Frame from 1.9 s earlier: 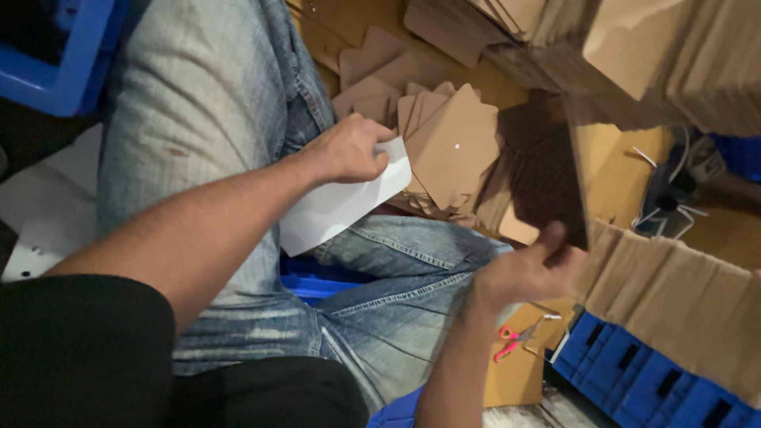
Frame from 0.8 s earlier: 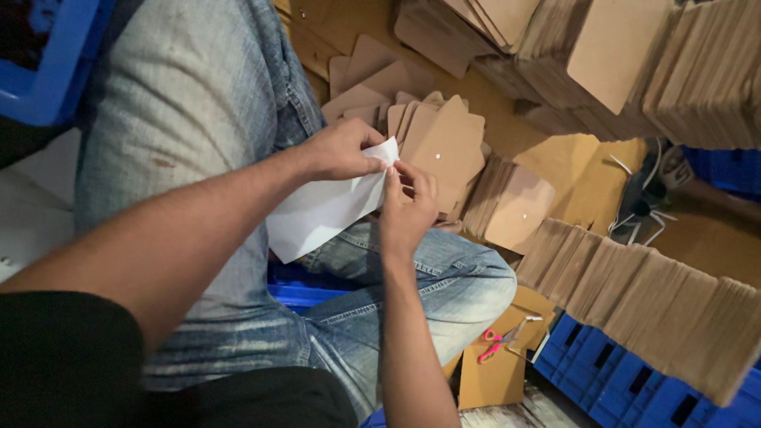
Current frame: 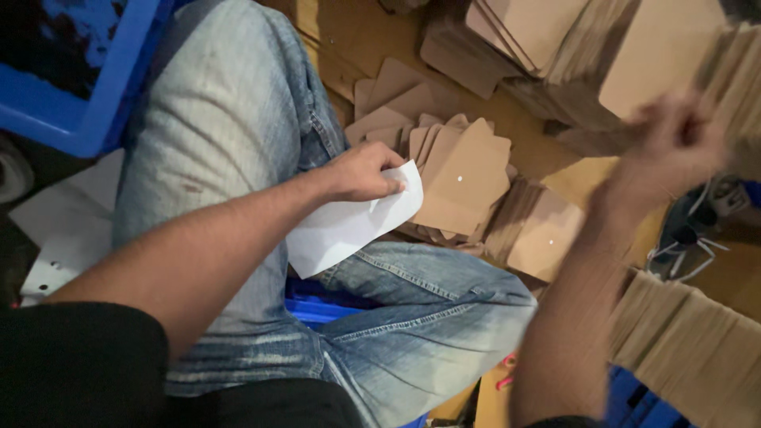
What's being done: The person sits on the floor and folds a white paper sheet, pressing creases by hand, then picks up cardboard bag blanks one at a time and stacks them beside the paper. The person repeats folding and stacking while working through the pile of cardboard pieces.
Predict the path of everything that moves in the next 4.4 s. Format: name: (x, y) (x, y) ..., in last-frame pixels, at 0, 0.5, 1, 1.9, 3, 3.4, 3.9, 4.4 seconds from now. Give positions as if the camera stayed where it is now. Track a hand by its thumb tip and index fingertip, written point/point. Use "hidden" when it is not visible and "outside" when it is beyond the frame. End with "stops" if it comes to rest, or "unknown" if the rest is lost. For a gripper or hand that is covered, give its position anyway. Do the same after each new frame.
white sticker sheet: (352, 222) (354, 224) (360, 217) (370, 214) stops
brown cardboard card: (660, 50) (660, 50) (663, 140) (463, 181) (463, 181) (463, 181) (463, 181) hidden
brown cardboard card: hidden hidden (619, 81) (619, 81) (619, 81) (619, 81) (661, 106) (470, 174)
left hand: (399, 187)/(403, 177) (401, 187)/(406, 176) (404, 178)/(407, 169) (409, 174)/(418, 168) (412, 183)/(410, 172) (412, 181)/(412, 172) stops
right hand: (671, 93)/(669, 101) (627, 95)/(662, 83) (645, 218)/(671, 200) (424, 178)/(431, 172) (595, 135)/(586, 141) (678, 52)/(679, 52) (633, 154)/(674, 110) (447, 201)/(455, 184)

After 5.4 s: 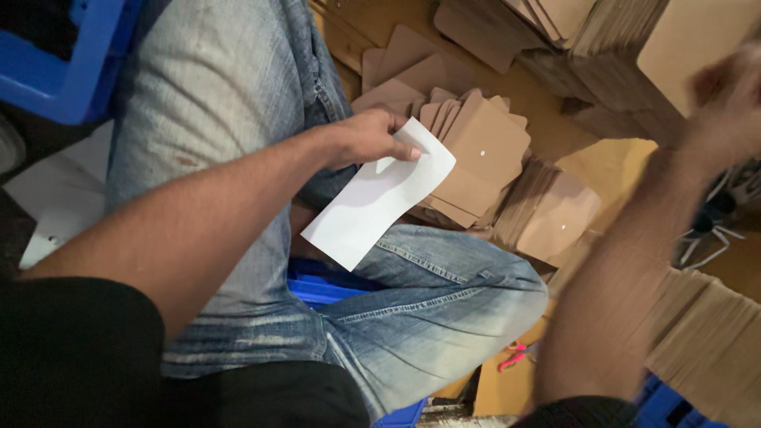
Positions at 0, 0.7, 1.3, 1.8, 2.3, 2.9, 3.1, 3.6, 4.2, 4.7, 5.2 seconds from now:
brown cardboard card: (690, 42) (693, 68) (480, 153) (480, 153) (480, 153) (480, 153) (480, 153) (480, 153) hidden hidden hidden
brown cardboard card: hidden hidden (697, 45) (697, 45) (697, 45) (697, 45) (697, 45) (620, 138) (482, 150) stops
right hand: (736, 40)/(722, 45) (642, 136)/(680, 87) (460, 175)/(464, 166) (437, 163)/(440, 158) (468, 153)/(459, 154) outside (678, 22)/(702, 13) (542, 191)/(583, 169) (440, 167)/(444, 161) (468, 162)/(466, 159) (703, 16)/(706, 21)

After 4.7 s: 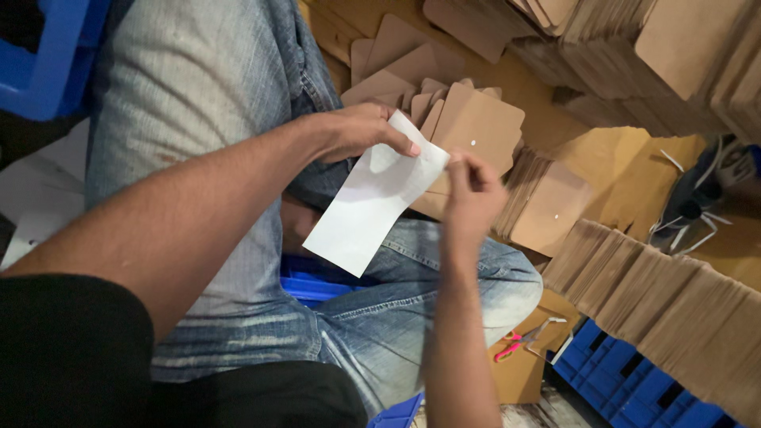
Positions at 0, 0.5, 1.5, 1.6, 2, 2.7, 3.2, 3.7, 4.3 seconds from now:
brown cardboard card: hidden hidden (683, 40) (683, 40) (683, 40) (683, 40) (683, 40) (683, 40) (656, 116)
left hand: (415, 152)/(415, 144) (413, 147)/(415, 144) (415, 144)/(415, 136) (415, 144)/(415, 136) (412, 145)/(414, 134) (408, 148)/(412, 139) (404, 142)/(411, 136) (398, 93)/(444, 77) (401, 123)/(460, 110)
right hand: (461, 153)/(459, 150) (693, 1)/(695, 7) (448, 183)/(464, 164) (453, 173)/(461, 163) (436, 163)/(442, 158) (441, 163)/(434, 160) (664, 42)/(649, 48) (695, 13)/(705, 7) (618, 192)/(642, 179)

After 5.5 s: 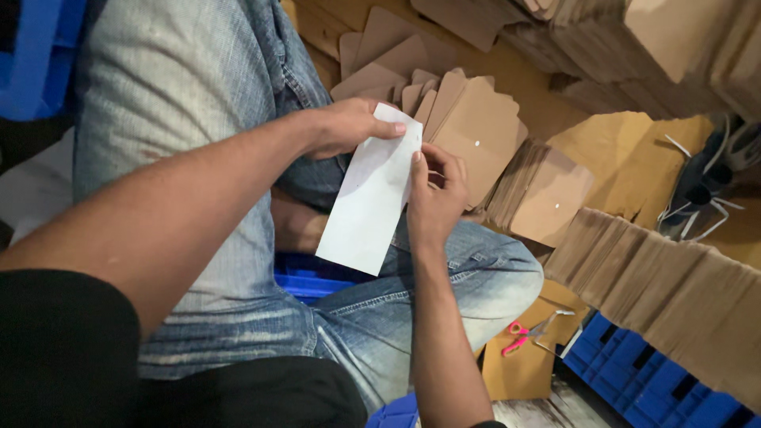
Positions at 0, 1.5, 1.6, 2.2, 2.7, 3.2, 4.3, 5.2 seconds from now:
brown cardboard card: (672, 33) (672, 33) (672, 33) outside (496, 126) (483, 138) (483, 138) hidden
left hand: (402, 131)/(409, 135) (399, 123)/(401, 124) (400, 122)/(404, 125) (401, 122)/(402, 124) (402, 121)/(406, 122) (399, 123)/(407, 127) stops
right hand: (418, 157)/(422, 150) (627, 75)/(670, 35) (625, 76)/(665, 35) (667, 69)/(673, 49) (486, 174)/(515, 157) (426, 147)/(429, 144) (666, 19)/outside (435, 159)/(441, 149)

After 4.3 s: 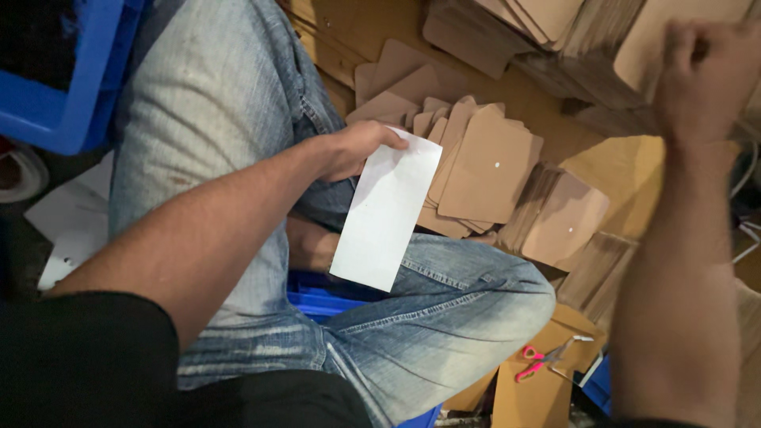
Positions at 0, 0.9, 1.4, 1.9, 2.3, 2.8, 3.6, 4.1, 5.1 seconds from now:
brown cardboard card: hidden (657, 59) (657, 59) (657, 59) (657, 59) (670, 125) (463, 174) stops
left hand: (404, 143)/(419, 147) (406, 146)/(412, 153) (408, 175)/(417, 158) (409, 176)/(419, 159) (410, 171)/(418, 154) (413, 169)/(421, 155) (417, 179)/(416, 169) (419, 182)/(414, 171) (414, 172)/(408, 162)
right hand: (674, 51)/(702, 27) (444, 183)/(450, 174) (421, 175)/(426, 169) (526, 132)/(523, 135) (698, 16)/(701, 11) (608, 174)/(655, 145) (422, 181)/(429, 177) (475, 159)/(474, 165) (624, 119)/(651, 77)

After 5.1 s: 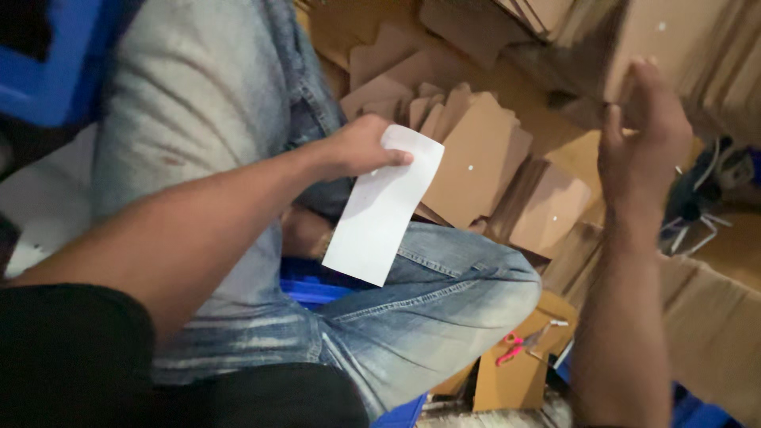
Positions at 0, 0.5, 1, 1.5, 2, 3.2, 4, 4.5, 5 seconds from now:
brown cardboard card: (654, 36) (686, 56) (516, 154) (479, 164) (479, 164) (479, 164) hidden hidden hidden
brown cardboard card: hidden hidden (652, 52) (652, 52) (652, 52) (704, 106) (482, 166) stops
left hand: (408, 159)/(401, 149) (407, 156)/(398, 149) (409, 150)/(403, 146) (401, 168)/(397, 145) (402, 177)/(406, 161) (402, 161)/(403, 145) (409, 167)/(414, 148) stops
right hand: (616, 110)/(645, 69) (658, 101)/(664, 108) (469, 204)/(514, 174) (420, 167)/(427, 161) (422, 164)/(422, 161) (704, 163)/(746, 145) (413, 154)/(419, 148) (428, 152)/(429, 151) (686, 31)/(698, 19)

